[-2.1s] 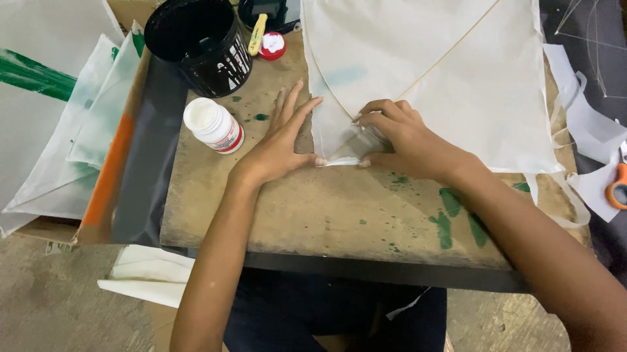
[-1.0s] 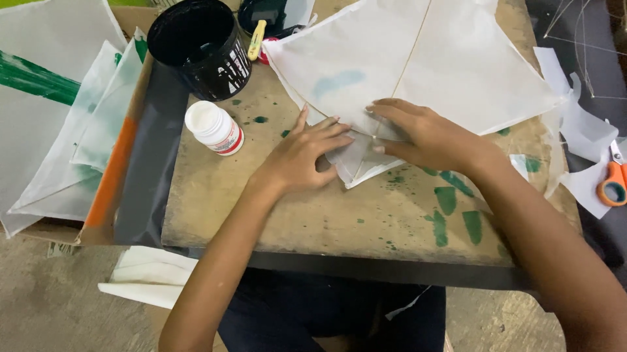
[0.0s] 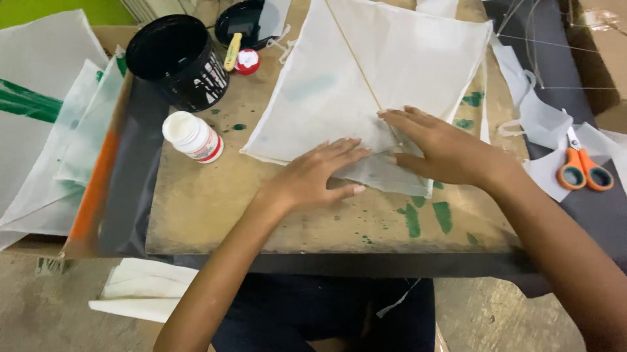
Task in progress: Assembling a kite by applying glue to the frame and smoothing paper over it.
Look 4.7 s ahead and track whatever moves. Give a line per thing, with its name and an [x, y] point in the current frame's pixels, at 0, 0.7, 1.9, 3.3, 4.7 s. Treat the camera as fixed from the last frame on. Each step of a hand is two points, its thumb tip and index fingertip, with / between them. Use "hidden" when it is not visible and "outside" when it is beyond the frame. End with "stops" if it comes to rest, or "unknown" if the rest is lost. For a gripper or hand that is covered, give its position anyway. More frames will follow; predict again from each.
white glue bottle with red label: [194, 138] [200, 138] [239, 141] [232, 143] [200, 135]
left hand: [364, 191]/[371, 151] [194, 125]/[199, 113] [197, 121]/[217, 112] [190, 129]/[209, 117] [253, 142]/[244, 123]
right hand: [399, 161]/[380, 118] [276, 151]/[256, 122] [249, 179]/[244, 156] [233, 188]/[226, 164] [357, 159]/[332, 138]

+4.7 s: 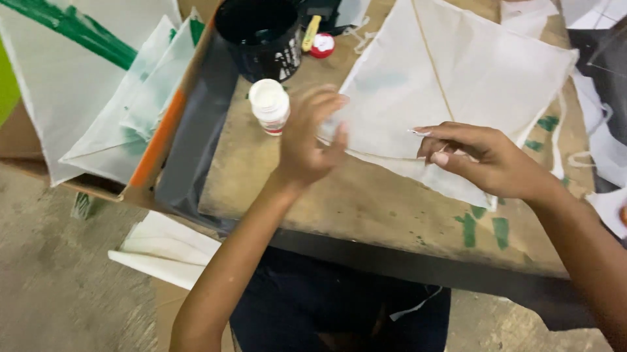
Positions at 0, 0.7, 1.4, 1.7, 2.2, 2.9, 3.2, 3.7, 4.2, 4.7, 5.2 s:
left hand: [344, 122]/[342, 102] [427, 163]/[428, 126] [427, 161]/[426, 123] [425, 161]/[427, 119] [427, 155]/[430, 123] [429, 166]/[431, 127] [431, 165]/[431, 126] [429, 165]/[430, 125] [426, 159]/[431, 123] [387, 119]/[398, 105] [302, 117]/[310, 106]
right hand: [438, 158]/[414, 133] [456, 228]/[435, 185] [467, 237]/[448, 192] [492, 241]/[468, 200] [466, 233]/[440, 188] [481, 238]/[455, 194] [493, 235]/[476, 198] [478, 231]/[457, 190] [497, 228]/[480, 188] [451, 169]/[441, 139] [369, 107]/[369, 92]

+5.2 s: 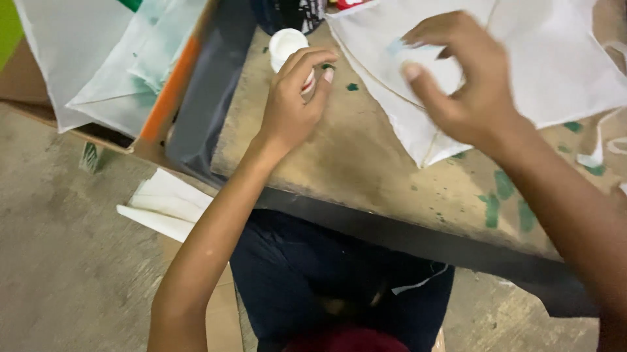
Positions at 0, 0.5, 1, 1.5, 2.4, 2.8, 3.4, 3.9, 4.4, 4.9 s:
white paper kite with bamboo frame: [472, 59] [472, 59] [472, 59] [472, 59] [472, 59] [472, 59] [496, 74] [524, 86] [523, 86] [518, 89]
white glue bottle with red label: [292, 57] [292, 57] [314, 80] [327, 95] [327, 97] [295, 66] [290, 70] stops
left hand: [328, 71]/[338, 60] [253, 58]/[256, 46] [293, 43]/[313, 43] [321, 66]/[330, 52] [317, 68]/[327, 56] [263, 46]/[266, 16] [374, 94]/[382, 78] [423, 95]/[424, 60] [417, 87]/[420, 48] [414, 89]/[419, 46]
right hand: [409, 61]/[410, 44] [297, 85]/[284, 52] [329, 94]/[317, 79] [346, 139]/[337, 110] [334, 145]/[326, 117] [367, 94]/[349, 74] [434, 123]/[425, 90] [471, 128]/[455, 101] [436, 149]/[425, 111] [429, 170]/[427, 119]

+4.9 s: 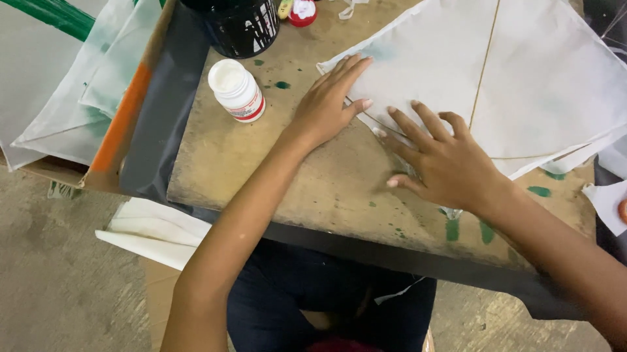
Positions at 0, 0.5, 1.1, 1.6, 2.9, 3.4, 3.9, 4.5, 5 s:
white paper kite with bamboo frame: [477, 94] [478, 89] [479, 89] [476, 86] [466, 73] stops
left hand: [368, 102]/[369, 59] [367, 102]/[368, 58] [367, 101]/[368, 58] [364, 99]/[365, 62] [399, 146]/[390, 146] [381, 143]/[402, 120] [403, 147]/[408, 110] [400, 146]/[413, 99] [447, 162]/[448, 97]
right hand: [386, 185]/[381, 133] [389, 179]/[389, 128] [421, 216]/[408, 166] [429, 220]/[414, 153] [490, 183]/[494, 145] [492, 190]/[491, 143] [479, 178]/[483, 140] [476, 176]/[481, 139] [475, 176]/[486, 130]

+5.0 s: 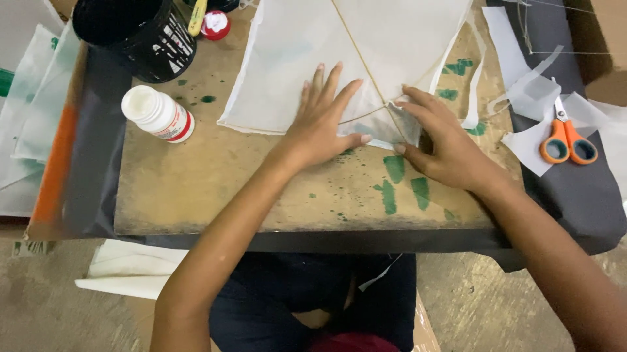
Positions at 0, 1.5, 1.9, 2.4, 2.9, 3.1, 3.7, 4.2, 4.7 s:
white paper kite with bamboo frame: [361, 53] [364, 51] [364, 51] [363, 49] [366, 56] [365, 58] [370, 66] stops
left hand: [373, 140]/[360, 79] [400, 144]/[389, 80] [400, 145]/[388, 80] [396, 145]/[387, 81] [399, 149]/[385, 82] [396, 149]/[386, 87] [402, 147]/[387, 84] stops
right hand: [397, 148]/[394, 102] [430, 148]/[411, 117] [420, 157]/[409, 107] [426, 191]/[413, 144] [400, 215]/[408, 152] [398, 211]/[419, 149] [415, 206]/[416, 155] [424, 194]/[422, 144] [427, 198]/[427, 138]

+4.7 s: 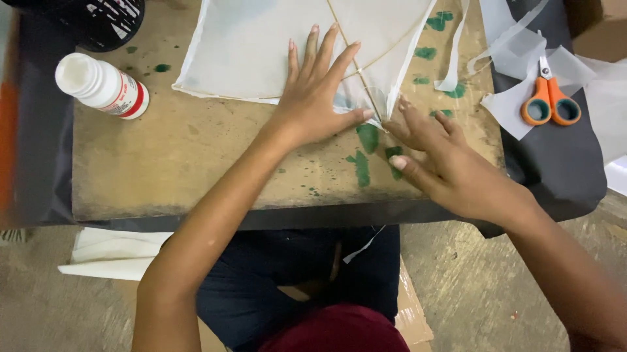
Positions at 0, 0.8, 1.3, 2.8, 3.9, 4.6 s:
white paper kite with bamboo frame: [335, 23] [333, 17] [333, 16] [332, 14] [333, 12] [316, 10]
left hand: [374, 115]/[358, 43] [375, 116]/[358, 42] [374, 113]/[357, 43] [364, 110]/[358, 41] [357, 94]/[354, 33] [260, 104]/[266, 81]
right hand: [398, 168]/[398, 102] [388, 174]/[389, 115] [377, 182]/[369, 131] [406, 154]/[397, 104] [420, 128]/[433, 52] [322, 132]/[293, 83]

